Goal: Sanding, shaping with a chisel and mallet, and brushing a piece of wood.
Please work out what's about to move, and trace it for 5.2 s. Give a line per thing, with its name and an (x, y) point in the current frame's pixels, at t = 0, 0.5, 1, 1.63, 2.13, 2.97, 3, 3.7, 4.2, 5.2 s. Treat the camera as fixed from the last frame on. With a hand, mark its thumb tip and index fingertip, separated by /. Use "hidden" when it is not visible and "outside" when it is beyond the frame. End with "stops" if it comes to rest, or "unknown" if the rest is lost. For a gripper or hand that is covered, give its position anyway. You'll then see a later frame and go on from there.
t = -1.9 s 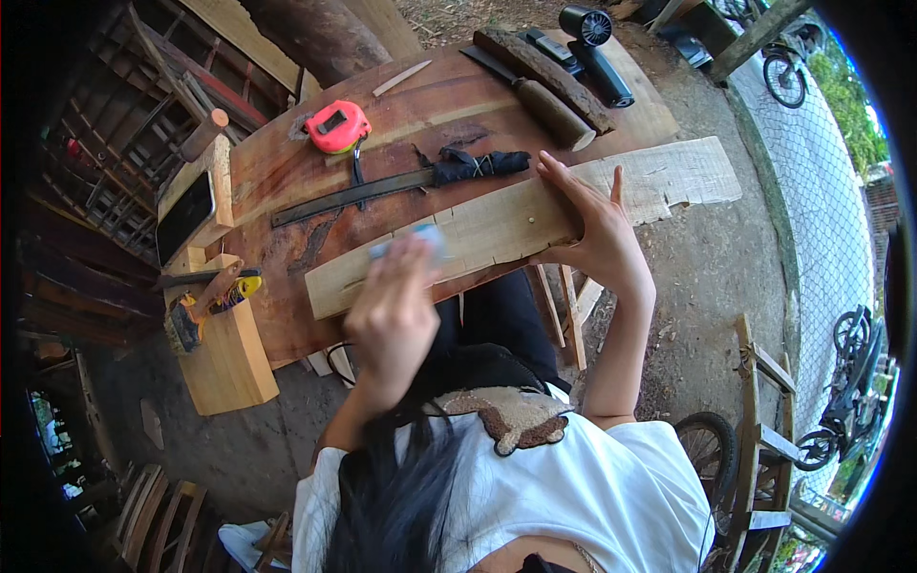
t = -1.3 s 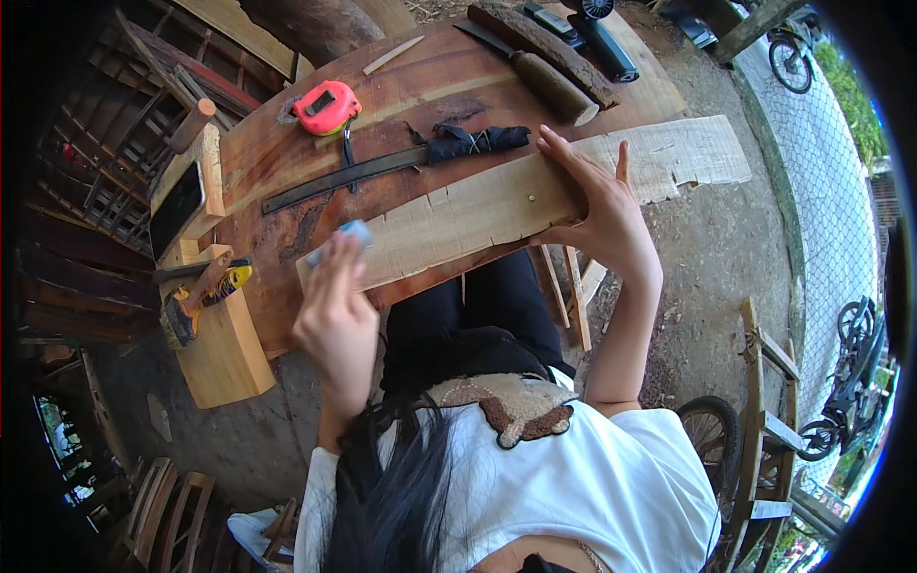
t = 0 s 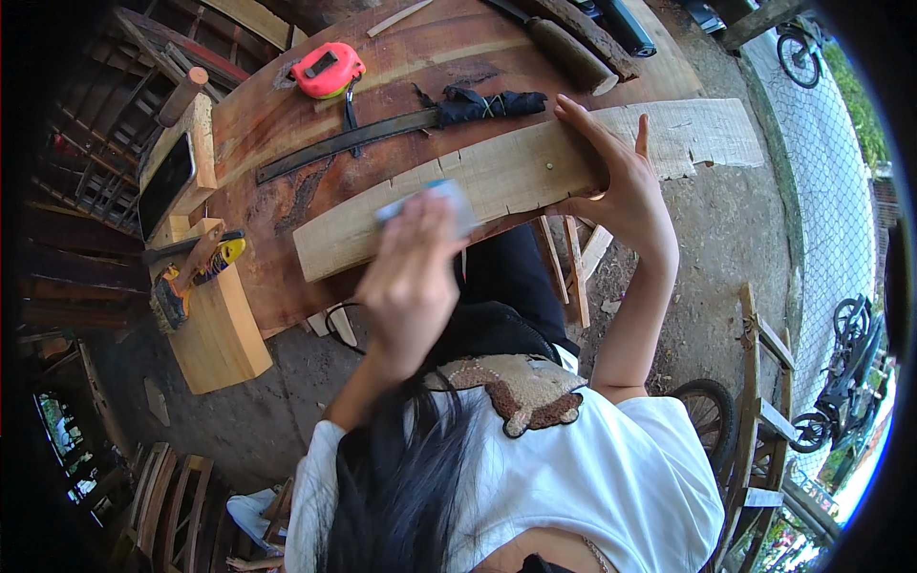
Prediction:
long pale wooden plank: (533, 169) (540, 173) (539, 168) (549, 159) (549, 159) (549, 159) (550, 158) (546, 159) (541, 161) (532, 165)
folded blue-white sandpaper: (427, 209) (376, 233) (347, 251) (466, 213) (476, 219) (552, 204) (552, 204) (644, 151) (597, 142) (575, 146)
left hand: (436, 237)/(432, 202) (386, 258)/(389, 225) (357, 268)/(370, 236) (459, 248)/(481, 221) (455, 245)/(437, 193) (452, 235)/(410, 164) stops
right hand: (560, 209)/(565, 101) (561, 208)/(569, 103) (559, 204)/(573, 102) (473, 262)/(472, 193) (490, 235)/(468, 213) (555, 220)/(540, 209) (564, 214)/(550, 204) (634, 180)/(619, 155) (610, 178)/(590, 146) (596, 177)/(567, 138)

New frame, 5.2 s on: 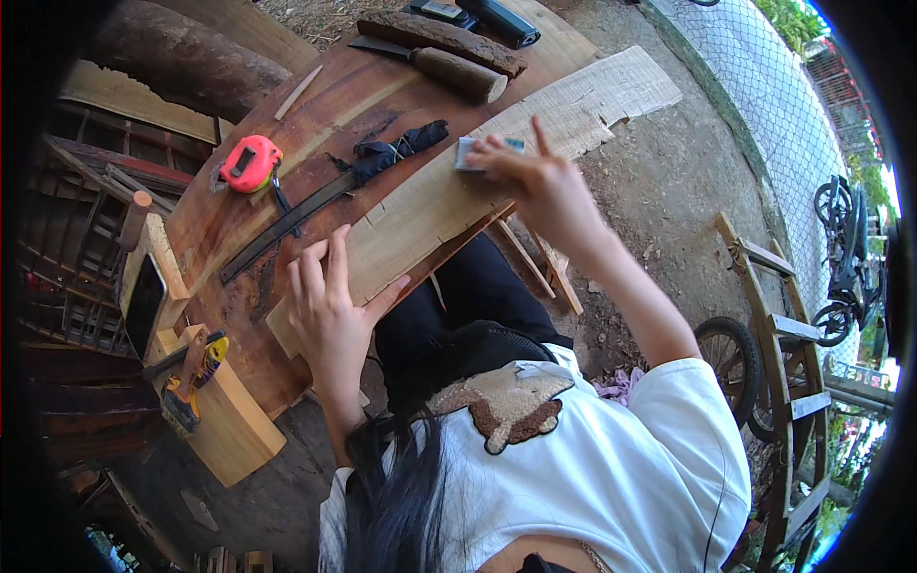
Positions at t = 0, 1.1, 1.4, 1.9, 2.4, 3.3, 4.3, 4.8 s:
long pale wooden plank: (454, 188) (460, 187) (462, 184) (474, 177) (494, 159) (477, 135) (483, 120) (457, 161)
folded blue-white sandpaper: (487, 155) (552, 103) (499, 143) (532, 111) (614, 65) hidden hidden (643, 64)
left hand: (405, 274)/(344, 226) (402, 282)/(344, 234) (401, 285)/(344, 235) (397, 284)/(341, 234) (391, 286)/(335, 236) (324, 273)/(298, 234) (309, 266)/(295, 244) (324, 297)/(278, 251)
right hand: (517, 175)/(476, 150) (566, 134)/(533, 102) (525, 167)/(486, 140) (551, 137)/(519, 112) (618, 77)/(601, 64) (652, 50)/(651, 61) (630, 47)/(625, 58) (648, 67)/(649, 66)

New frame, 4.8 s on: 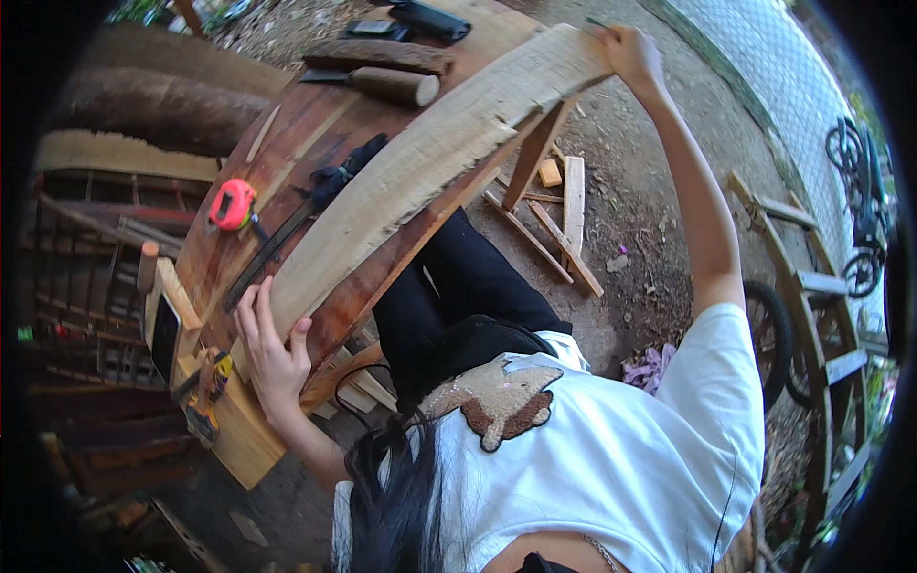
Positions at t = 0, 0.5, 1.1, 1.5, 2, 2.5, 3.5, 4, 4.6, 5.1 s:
long pale wooden plank: (415, 166) (374, 213) (367, 219) (368, 215) (373, 211) (349, 205) stops
folded blue-white sandpaper: (598, 26) (466, 38) (296, 170) stops
wooden-handled chisel: (372, 82) (372, 82) (372, 82) (381, 75) (390, 76) (424, 217) (435, 178) (402, 207) (347, 255) (314, 281)
dark wooden mallet block: (380, 56) (380, 56) (380, 56) (380, 56) (380, 56) (380, 56) outside (590, 123) (462, 203) (553, 132)
left hand: (307, 312)/(265, 278) (322, 312)/(271, 276) (322, 313)/(272, 275) (324, 312)/(272, 275) (304, 310)/(262, 271) (465, 227)/(438, 158) (490, 148)/(450, 135) (446, 176)/(417, 162) (383, 225)/(353, 221) (330, 254)/(308, 250)
right hand: (604, 28)/(607, 27) (463, 16)/(470, 6) (302, 72)/(315, 41) (407, 97)/(414, 58) (430, 85)/(448, 67) (461, 151)/(460, 166) (434, 12)/outside (615, 199)/(587, 178) (496, 255)/(507, 223) (535, 203)/(518, 194)

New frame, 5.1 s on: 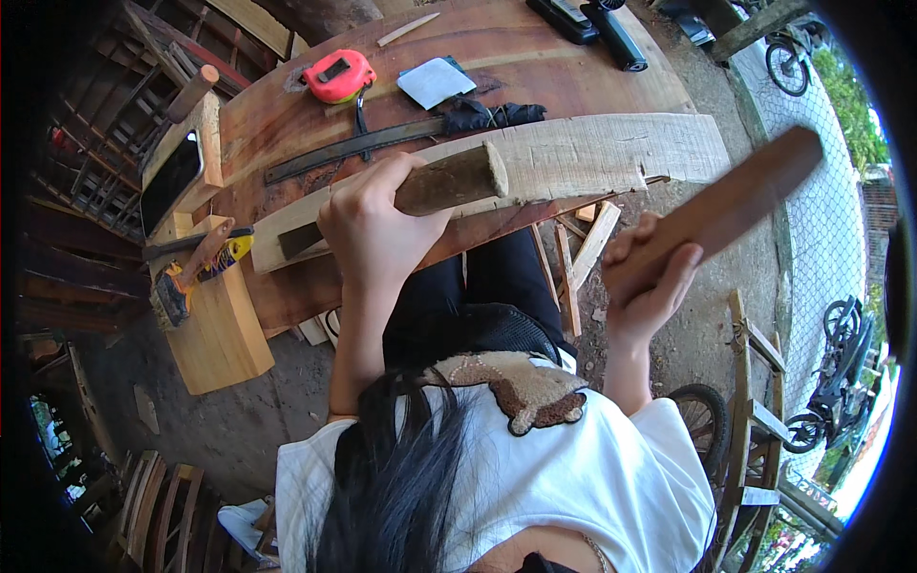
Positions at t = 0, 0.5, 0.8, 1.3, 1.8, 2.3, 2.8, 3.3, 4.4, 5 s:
wooden-handled chisel: (394, 202) (359, 198) (354, 199) (569, 210) (503, 180) (429, 195) (358, 197) (343, 202) (545, 154) (464, 162)
dark wooden mallet block: (712, 215) (497, 226) (510, 218) (744, 263) (756, 271) (616, 239) (600, 216) (592, 217) (706, 219) (645, 218)
left hand: (439, 186)/(421, 169) (403, 181)/(381, 167) (389, 179)/(366, 170) (614, 232)/(618, 208) (557, 180)/(542, 158) (473, 183)/(458, 167) (397, 177)/(380, 168) (383, 182)/(363, 176) (604, 163)/(592, 145) (503, 148)/(495, 131)
right hand: (665, 253)/(640, 233) (515, 294)/(544, 243) (528, 289)/(538, 251) (726, 288)/(723, 268) (722, 297)/(704, 281) (598, 303)/(606, 268) (562, 285)/(565, 259) (551, 294)/(549, 256) (700, 271)/(691, 252) (625, 263)/(627, 238)

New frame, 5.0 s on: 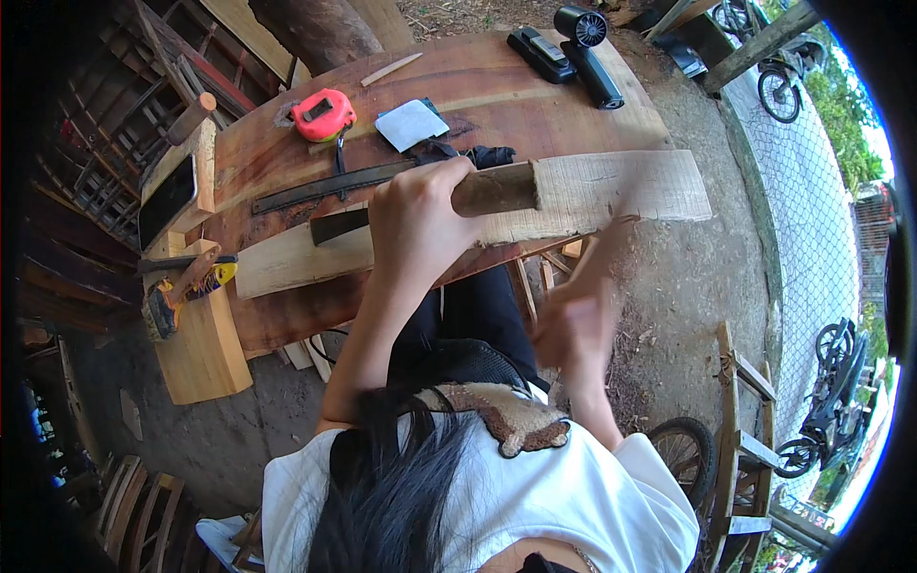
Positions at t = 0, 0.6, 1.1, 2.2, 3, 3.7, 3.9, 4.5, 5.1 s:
wooden-handled chisel: (427, 205) (334, 217) (317, 220) (543, 245) (416, 248) (326, 251) (313, 249) (526, 267) (425, 248)
dark wooden mallet block: (605, 258) (637, 245) (479, 252) (691, 292) (701, 280) (618, 230) (493, 263) (747, 289) (698, 317)
left hand: (465, 191)/(457, 174) (375, 199)/(357, 187) (353, 200)/(336, 192) (601, 248)/(592, 234) (475, 237)/(448, 220) (362, 235)/(350, 222) (345, 232)/(333, 222) (581, 286)/(579, 269) (473, 244)/(464, 226)
right hand: (586, 303)/(592, 277) (567, 284)/(582, 254) (499, 324)/(512, 287) (701, 344)/(692, 325) (685, 318)/(655, 304) (587, 299)/(569, 270) (497, 334)/(511, 294) (730, 321)/(716, 300) (664, 355)/(635, 319)

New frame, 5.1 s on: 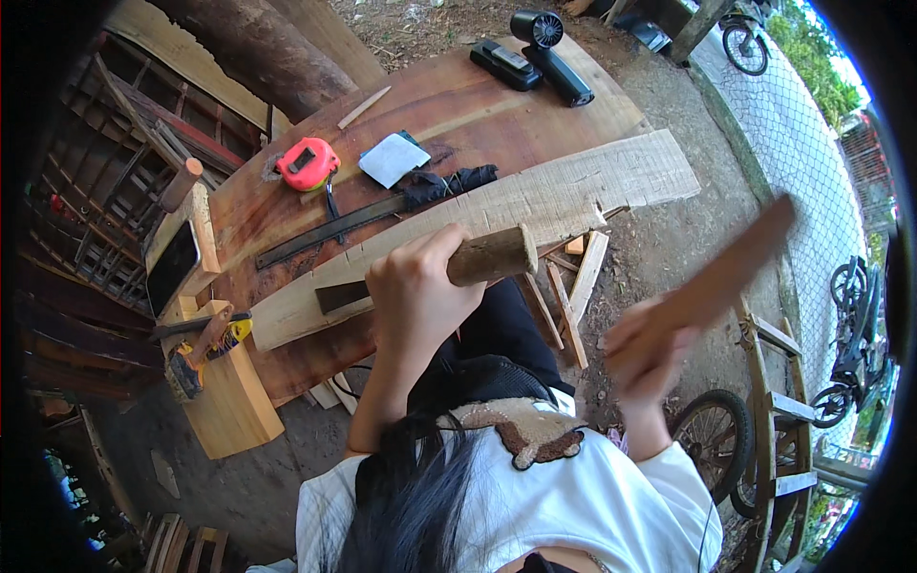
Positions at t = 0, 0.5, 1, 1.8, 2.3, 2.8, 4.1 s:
wooden-handled chisel: (428, 274) (346, 277) (333, 285) (305, 287) (580, 234) (532, 208) (348, 249)
dark wooden mallet block: (702, 294) (536, 261) (623, 251) (439, 299) (756, 279) (657, 227) (638, 237)
left hand: (474, 263)/(462, 247) (392, 257)/(375, 248) (368, 264)/(348, 259) (341, 270)/(320, 268) (623, 250)/(621, 237) (578, 198)/(566, 184) (386, 223)/(366, 211)
right hand: (675, 337)/(641, 307) (552, 341)/(557, 306) (564, 331)/(562, 291) (476, 367)/(486, 319) (738, 303)/(737, 283) (697, 284)/(676, 275) (606, 281)/(578, 261)

